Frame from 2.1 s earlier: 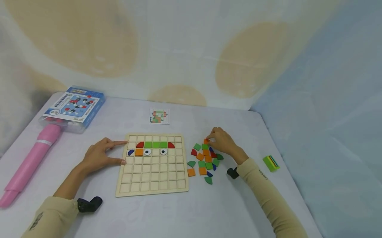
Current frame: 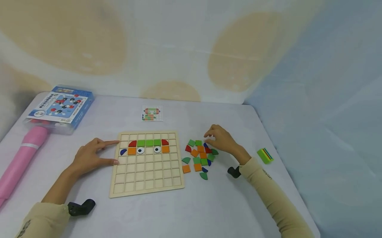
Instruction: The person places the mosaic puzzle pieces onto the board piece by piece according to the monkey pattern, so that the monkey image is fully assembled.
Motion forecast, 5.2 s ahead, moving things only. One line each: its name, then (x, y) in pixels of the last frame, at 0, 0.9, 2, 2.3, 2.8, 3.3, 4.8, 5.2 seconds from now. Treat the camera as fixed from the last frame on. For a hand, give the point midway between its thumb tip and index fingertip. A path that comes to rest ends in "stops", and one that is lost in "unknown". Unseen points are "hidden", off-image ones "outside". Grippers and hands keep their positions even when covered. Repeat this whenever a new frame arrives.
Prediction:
blue semicircle tile: (206, 145) (206, 143) (206, 142) (207, 141) (197, 141) (173, 148) stops
right hand: (205, 140) (208, 145) (207, 144) (206, 144) (196, 143) (173, 149) (184, 145) (201, 148)

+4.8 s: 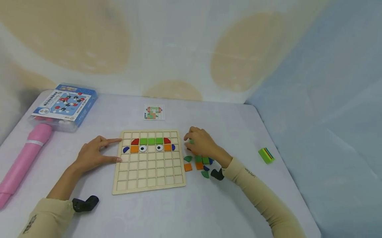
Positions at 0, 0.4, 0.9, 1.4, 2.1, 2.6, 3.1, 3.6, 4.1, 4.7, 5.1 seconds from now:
red quarter-circle tile: (190, 148) (190, 148) (189, 145) (189, 146) (187, 143) (146, 155) (134, 157) stops
lime green square tile: (199, 142) (199, 142) (199, 142) (199, 142) (199, 142) (199, 142) (199, 142) (199, 142) (199, 142) (199, 141) (190, 139)
right hand: (186, 143) (203, 147) (190, 148) (192, 148) (188, 146) (148, 157) (136, 158) (139, 158) (151, 151) (200, 143) (190, 142)

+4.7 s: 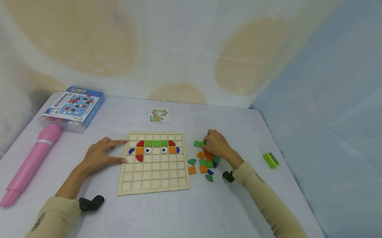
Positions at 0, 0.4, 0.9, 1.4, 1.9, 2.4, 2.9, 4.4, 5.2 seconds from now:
lime green square tile: (203, 144) (194, 142) (150, 157) stops
green square tile: (197, 143) (197, 143) (197, 143) (197, 143) (197, 143) (197, 143) (197, 142) (165, 157) (165, 157)
right hand: (204, 146) (194, 145) (151, 159) (148, 160) (182, 146) (206, 147) (199, 144) (165, 158) (213, 150)

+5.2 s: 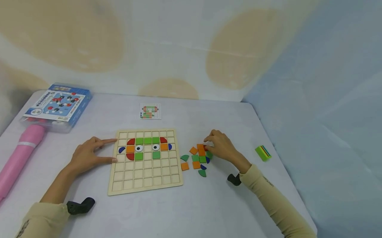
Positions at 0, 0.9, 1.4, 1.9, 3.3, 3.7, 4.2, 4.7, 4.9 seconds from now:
red quarter-circle tile: (206, 148) (206, 146) (208, 146) (208, 147) (165, 153) stops
right hand: (205, 146) (205, 148) (208, 147) (208, 149) (163, 155) (167, 153) (176, 146) (208, 150) (210, 160)

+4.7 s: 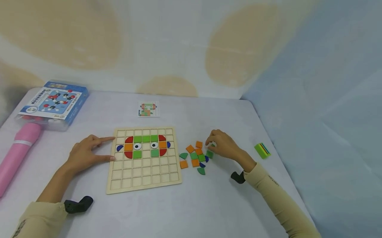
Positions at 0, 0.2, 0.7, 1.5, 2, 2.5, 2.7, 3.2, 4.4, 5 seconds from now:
blue semicircle tile: (207, 159) (207, 159) (207, 158) (127, 162) (119, 163) (119, 164) (116, 165) stops
green quarter-circle tile: (183, 155) (183, 155) (183, 155) (183, 155) (183, 155) (183, 155) (183, 155) (183, 155) (183, 155) (156, 154)
right hand: (207, 148) (209, 158) (207, 160) (126, 165) (116, 165) (122, 165) (120, 165) (130, 159) (185, 157) (157, 156)

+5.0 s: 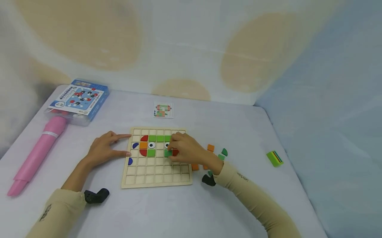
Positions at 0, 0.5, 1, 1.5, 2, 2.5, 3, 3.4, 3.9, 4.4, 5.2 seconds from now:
green quarter-circle tile: (169, 153) (141, 161) stops
orange square tile: (211, 147) (211, 147) (211, 147) (211, 147) (211, 147) (209, 147) (204, 144) (159, 158) (150, 161) stops
orange square tile: (202, 152) (202, 152) (202, 152) (202, 152) (202, 152) (202, 152) (202, 152) (202, 152) (202, 152) (189, 154) (167, 159)
right hand: (170, 156) (143, 163) (142, 164) (144, 164) (144, 162) (207, 147) (203, 147) (160, 160) (150, 162) (197, 152) (167, 160)

